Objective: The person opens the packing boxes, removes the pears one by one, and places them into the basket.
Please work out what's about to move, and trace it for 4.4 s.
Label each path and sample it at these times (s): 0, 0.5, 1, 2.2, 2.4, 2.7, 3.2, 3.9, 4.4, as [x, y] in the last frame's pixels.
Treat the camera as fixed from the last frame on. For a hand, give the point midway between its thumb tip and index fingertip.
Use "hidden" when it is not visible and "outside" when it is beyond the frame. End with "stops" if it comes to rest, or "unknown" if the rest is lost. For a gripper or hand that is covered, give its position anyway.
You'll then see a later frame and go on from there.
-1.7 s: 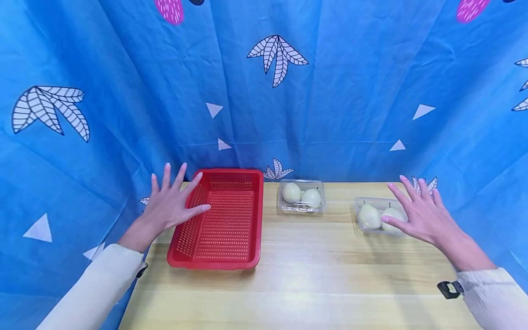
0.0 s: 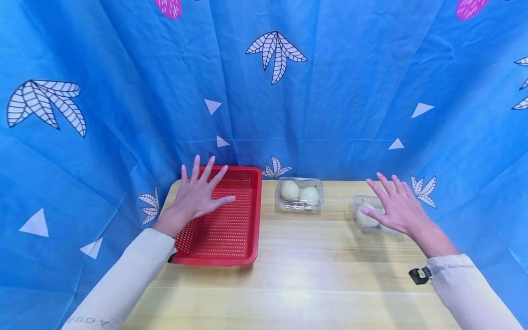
right hand: [364, 196] [359, 193] [353, 191] [341, 189] [338, 189] [334, 190] [331, 189] stops

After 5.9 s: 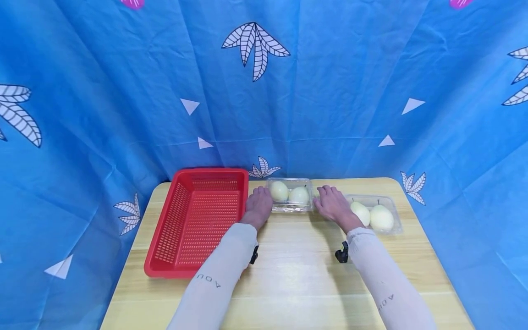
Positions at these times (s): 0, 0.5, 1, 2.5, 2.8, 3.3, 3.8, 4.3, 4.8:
clear plastic box of two pears: [290, 195] [290, 195] [289, 195] [291, 202] [291, 205] [293, 208] [293, 212] [294, 217] [295, 221]
left hand: [263, 197] [263, 199] [262, 200] [265, 211] [265, 214] [266, 218] [268, 223] [266, 228] [265, 233]
right hand: [313, 193] [312, 195] [310, 196] [315, 205] [315, 208] [317, 212] [318, 216] [319, 219] [320, 223]

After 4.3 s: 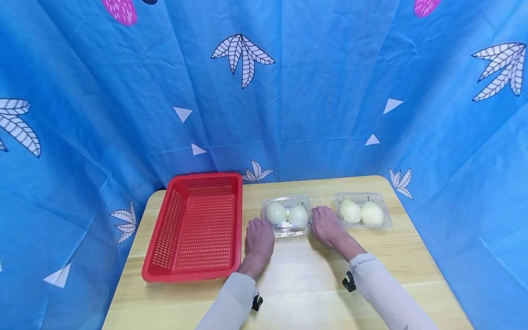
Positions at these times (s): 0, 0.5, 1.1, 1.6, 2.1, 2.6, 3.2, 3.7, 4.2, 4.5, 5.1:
left hand: [261, 229] [260, 234] [261, 237] [261, 234] [262, 233] [260, 232] [265, 235] stops

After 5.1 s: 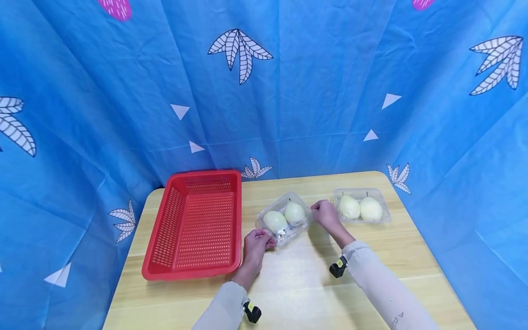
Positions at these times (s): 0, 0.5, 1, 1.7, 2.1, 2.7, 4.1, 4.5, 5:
right hand: [311, 212] [310, 213] [308, 215] [301, 223] [298, 226] [295, 229] [292, 232] stops

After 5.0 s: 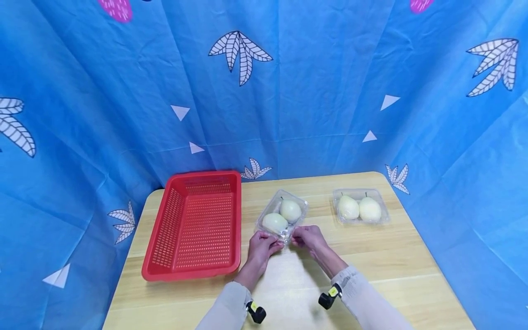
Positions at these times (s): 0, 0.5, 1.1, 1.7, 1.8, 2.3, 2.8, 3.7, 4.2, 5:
right hand: [288, 235] [288, 235] [288, 235] [289, 235] [289, 235] [291, 235] [299, 230] [303, 223] stops

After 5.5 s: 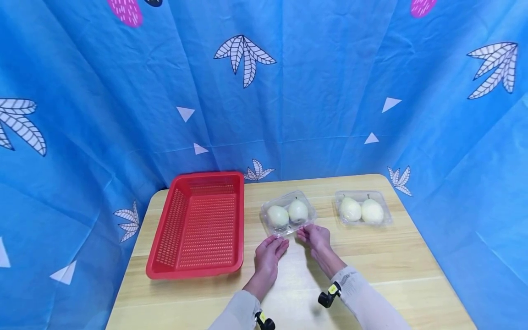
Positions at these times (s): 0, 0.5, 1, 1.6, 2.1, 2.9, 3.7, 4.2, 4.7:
right hand: [300, 227] [298, 229] [293, 233] [290, 237] [295, 238] [306, 233] [309, 225] [311, 220] [310, 219]

